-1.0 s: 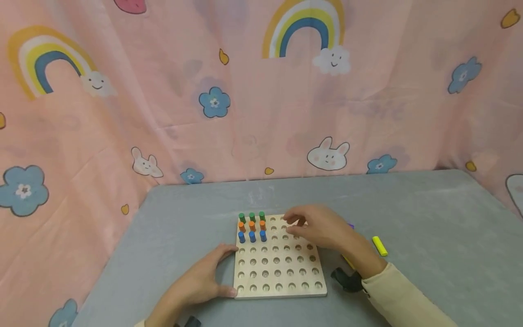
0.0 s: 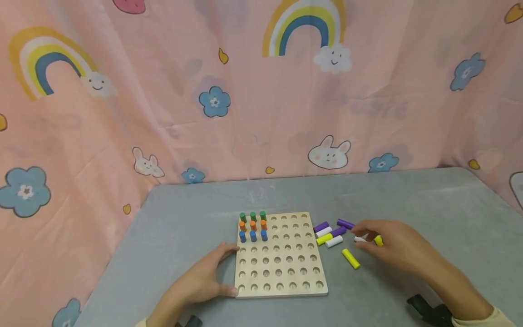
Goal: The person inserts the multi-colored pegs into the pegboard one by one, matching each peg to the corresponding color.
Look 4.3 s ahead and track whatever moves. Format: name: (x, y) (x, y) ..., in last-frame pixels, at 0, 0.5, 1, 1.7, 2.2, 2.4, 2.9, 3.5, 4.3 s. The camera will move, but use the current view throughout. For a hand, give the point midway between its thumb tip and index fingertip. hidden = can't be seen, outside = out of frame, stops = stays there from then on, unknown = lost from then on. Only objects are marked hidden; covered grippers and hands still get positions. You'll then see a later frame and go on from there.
yellow peg: (379, 242) (379, 242) (379, 243) (372, 247) (370, 238) (370, 237) (368, 238) (307, 239) (251, 245)
right hand: (358, 241) (376, 235) (380, 243) (370, 246) (370, 239) (370, 237) (369, 238) (311, 238) (257, 245)

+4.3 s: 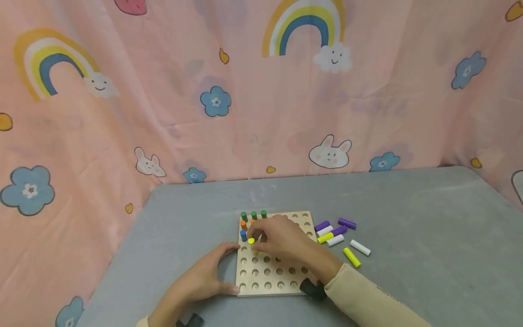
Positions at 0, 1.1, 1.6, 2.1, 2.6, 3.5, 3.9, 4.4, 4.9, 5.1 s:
yellow peg: (351, 257) (351, 257) (351, 257) (351, 257) (352, 257) (351, 258) (349, 255) (348, 253) (344, 252) (332, 247)
right hand: (258, 244) (250, 246) (291, 253) (343, 259) (353, 259) (351, 260) (349, 256) (349, 254) (345, 251) (334, 247)

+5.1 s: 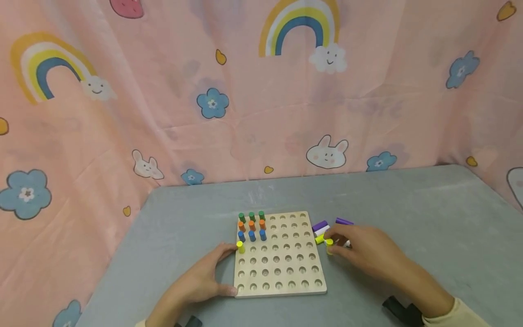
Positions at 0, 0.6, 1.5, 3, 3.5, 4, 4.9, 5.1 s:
yellow peg: (329, 246) (281, 241) (251, 243) stops
right hand: (331, 246) (287, 241) (258, 244) (317, 243) (324, 242) (326, 247) (324, 235) (325, 235)

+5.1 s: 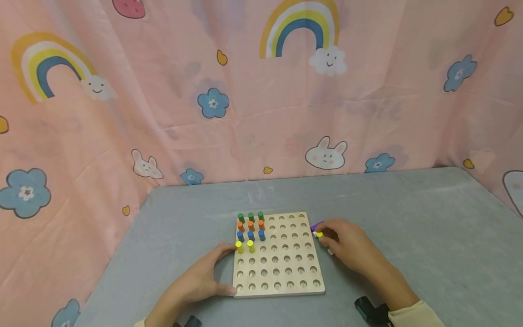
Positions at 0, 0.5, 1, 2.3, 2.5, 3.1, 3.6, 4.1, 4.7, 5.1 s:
yellow peg: (320, 236) (321, 237) (303, 232) (261, 243) stops
right hand: (324, 235) (325, 238) (308, 231) (267, 243) (267, 245) (296, 246) (335, 248) (349, 246) (351, 249) (352, 243)

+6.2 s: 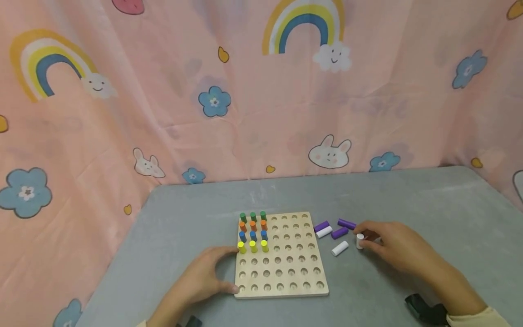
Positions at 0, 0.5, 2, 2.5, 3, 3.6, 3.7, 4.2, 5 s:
white peg: (360, 241) (327, 239) (240, 256) stops
right hand: (362, 241) (329, 237) (246, 256) (247, 259) (263, 257) (310, 264) (316, 261) (336, 249) (339, 255)

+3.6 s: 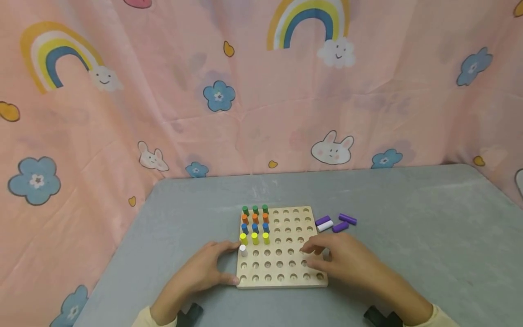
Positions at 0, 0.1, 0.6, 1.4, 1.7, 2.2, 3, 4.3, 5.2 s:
white peg: (340, 242) (340, 242) (340, 242) (341, 246) (339, 241) (336, 237) (330, 232) (255, 247) (255, 250)
right hand: (311, 257) (316, 254) (336, 243) (340, 249) (339, 243) (339, 237) (332, 231) (261, 248) (260, 250)

